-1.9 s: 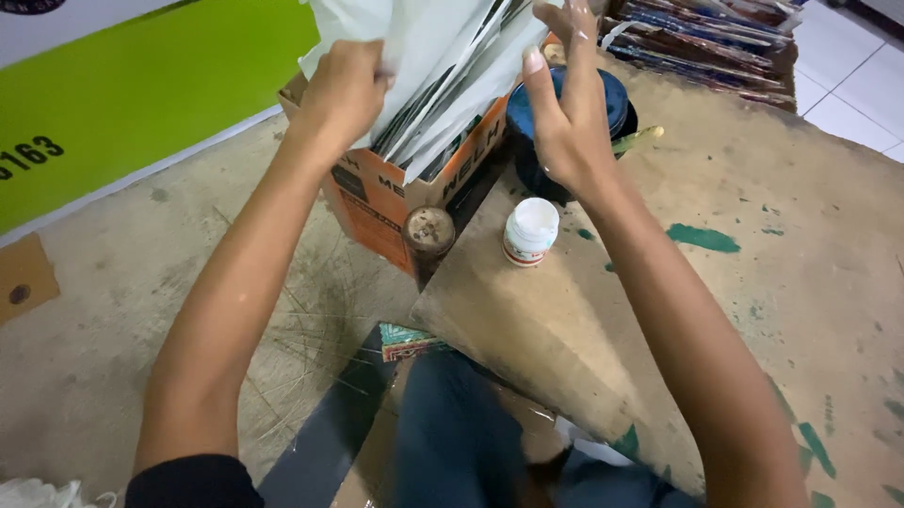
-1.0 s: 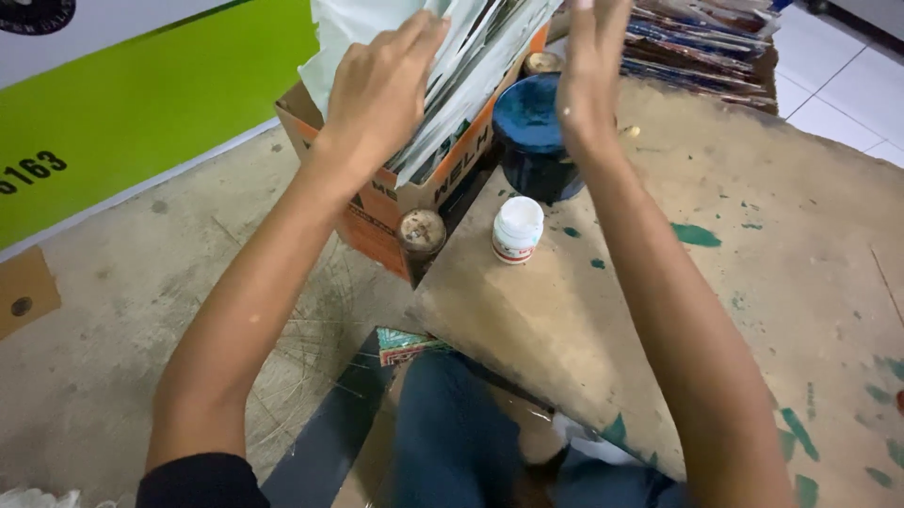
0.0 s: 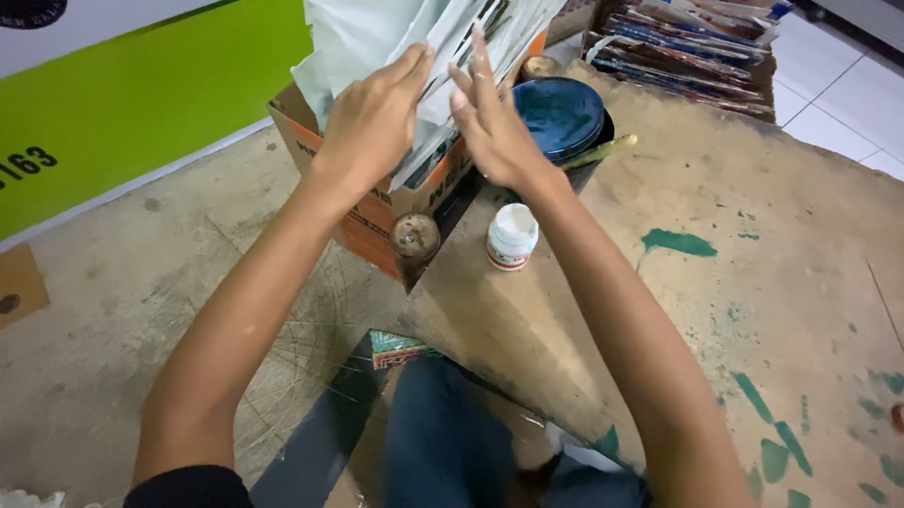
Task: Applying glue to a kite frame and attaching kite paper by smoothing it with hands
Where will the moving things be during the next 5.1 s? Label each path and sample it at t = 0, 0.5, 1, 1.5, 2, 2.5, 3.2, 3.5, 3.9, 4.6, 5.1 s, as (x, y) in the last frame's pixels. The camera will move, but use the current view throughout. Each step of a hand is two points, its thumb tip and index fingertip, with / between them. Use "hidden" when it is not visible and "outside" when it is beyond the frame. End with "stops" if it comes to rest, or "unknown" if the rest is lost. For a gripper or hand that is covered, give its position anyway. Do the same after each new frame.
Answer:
stack of white paper kites: (431, 71) (433, 71) (430, 71) (434, 71) (429, 73) (405, 85) (401, 78) (400, 78) (416, 100) stops
left hand: (409, 91)/(424, 50) (417, 101)/(409, 50) (431, 118)/(418, 86) (392, 59)/(415, 37) (412, 74)/(434, 56) (344, 17)/outside (297, 27)/(288, 11) (288, 47)/(284, 48) (307, 104)/(309, 74) (573, 146)/(538, 166) (739, 393)/(738, 396)
right hand: (455, 94)/(475, 31) (497, 65)/(530, 7) (457, 86)/(488, 23) (497, 49)/outside (506, 47)/outside (442, 56)/outside (435, 49)/outside (445, 51)/outside (449, 58)/(455, 10) (686, 219)/(680, 170) outside/(845, 461)

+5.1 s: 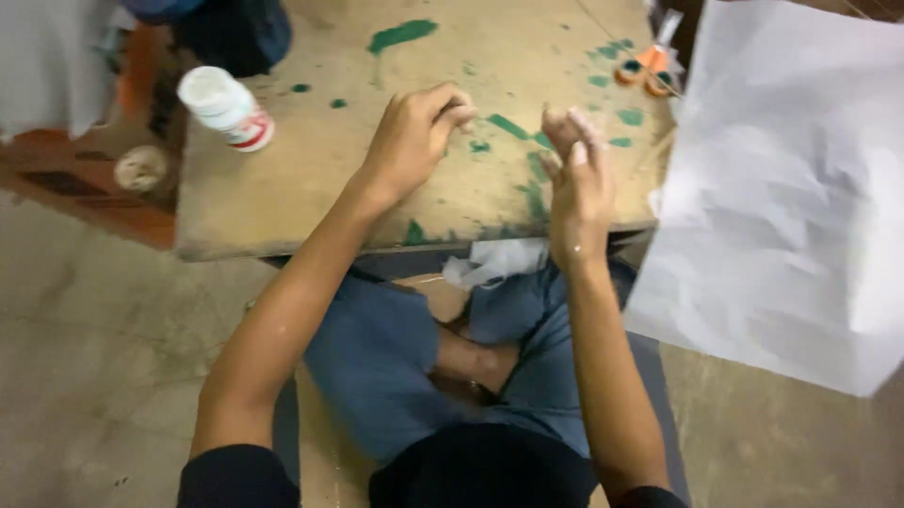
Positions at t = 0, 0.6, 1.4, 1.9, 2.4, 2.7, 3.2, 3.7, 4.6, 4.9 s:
white kite paper sheet: (784, 190) (784, 190) (784, 190) (788, 200) (869, 168) (712, 146) (577, 151) (518, 89) (409, 132) (396, 133)
left hand: (464, 110)/(468, 114) (647, 196)/(650, 174) (729, 322)/(771, 291) (725, 304)/(795, 265) (739, 68)/(805, 16) (518, 6)/(560, 11) (380, 55)/(426, 48) (343, 25)/(343, 1) (403, 107)/(384, 55) (370, 118)/(347, 70)
right hand: (577, 151)/(569, 115) (766, 280)/(776, 233) (819, 328)/(854, 301) (849, 317)/(897, 288) (819, 235)/outside outside (645, 149)/(632, 61) (422, 119)/(422, 51) (434, 98)/(423, 39) (570, 8)/outside

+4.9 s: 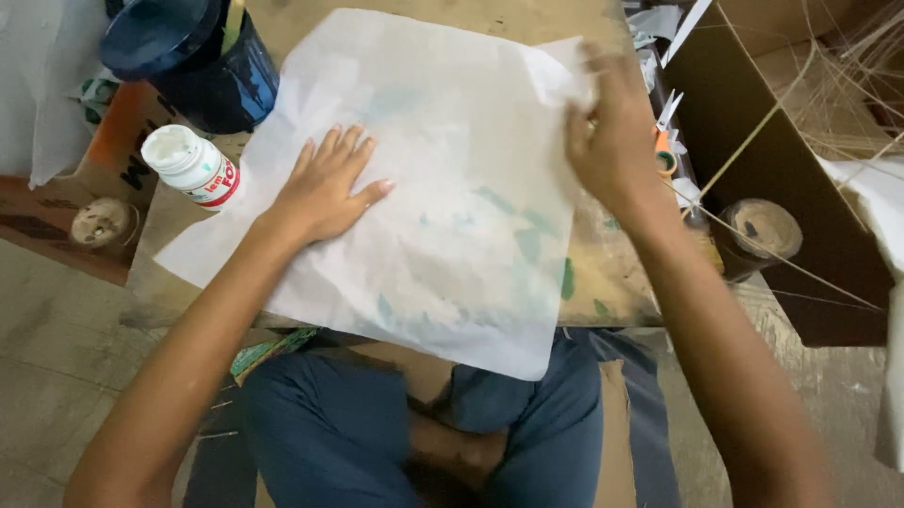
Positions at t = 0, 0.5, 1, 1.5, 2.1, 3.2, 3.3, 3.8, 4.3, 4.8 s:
white kite paper sheet: (410, 198) (412, 207) (416, 214) (438, 193) (451, 186) (467, 177) (466, 177) (461, 165) (449, 168) (451, 175)
bamboo kite frame: (698, 203) (698, 203) (824, 170) (758, 120) (721, 153) stops
left hand: (386, 187)/(368, 140) (500, 202)/(497, 137) (492, 202)/(484, 151) (485, 160)/(465, 113) (449, 190)/(446, 128) (375, 107)/(363, 66) (355, 114)/(347, 77) (373, 131)/(373, 105) (410, 155)/(403, 105) (415, 163)/(407, 110)
right hand: (581, 105)/(586, 49) (623, 139)/(636, 82) (750, 78)/(812, 2) (667, 70)/outside (478, 147)/(474, 54) (478, 125)/(491, 74) (476, 124)/(486, 75) (471, 125)/(478, 74) (478, 128)/(483, 75) (483, 133)/(489, 80)

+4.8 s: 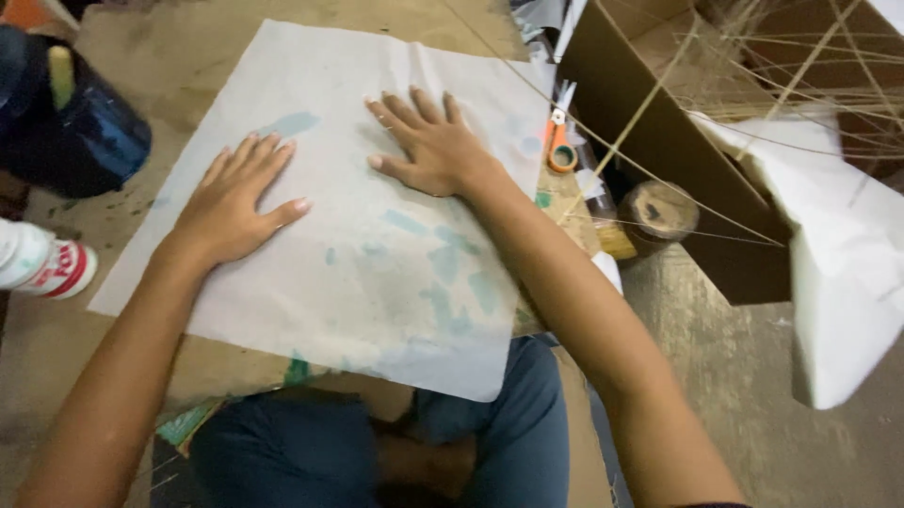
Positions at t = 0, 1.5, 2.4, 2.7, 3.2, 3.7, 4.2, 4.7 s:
white kite paper sheet: (346, 212) (376, 190) stops
bamboo kite frame: (613, 150) (613, 150) (596, 117) (563, 121) (565, 120) (569, 122) (570, 117) (573, 124)
left hand: (304, 205)/(285, 146) (328, 133)/(328, 122) (758, 108)/(779, 104) (741, 113)/(738, 115) (714, 114)/(715, 104) (730, 91)/(727, 95) (733, 103)/(734, 92) (709, 133)/(715, 100)
right hand: (374, 159)/(371, 101) (429, 114)/(429, 73) (821, 171)/(836, 136) (835, 177)/(855, 155) (778, 175)/(782, 126) (848, 126)/(863, 93) (791, 148)/outside (758, 148)/outside

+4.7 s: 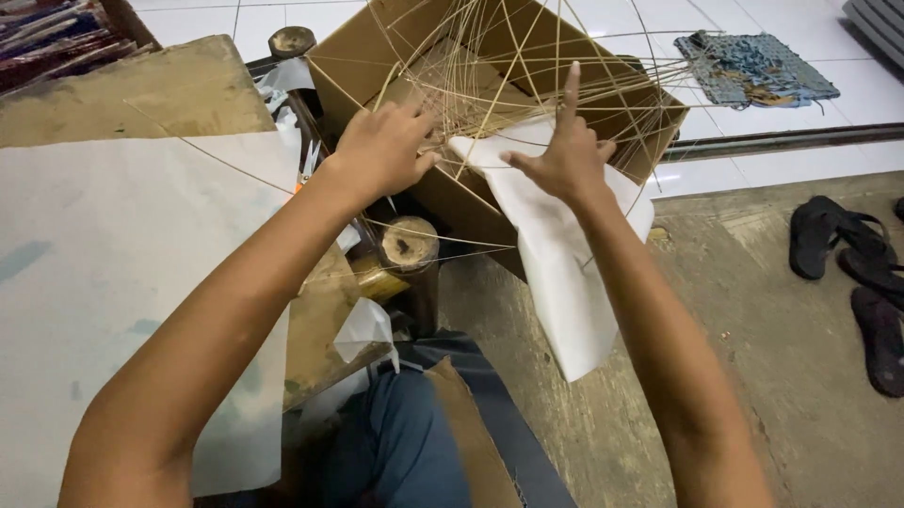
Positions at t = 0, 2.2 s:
bamboo kite frame: (346, 169) (402, 85)
left hand: (431, 153)/(427, 123) (207, 55)/outside

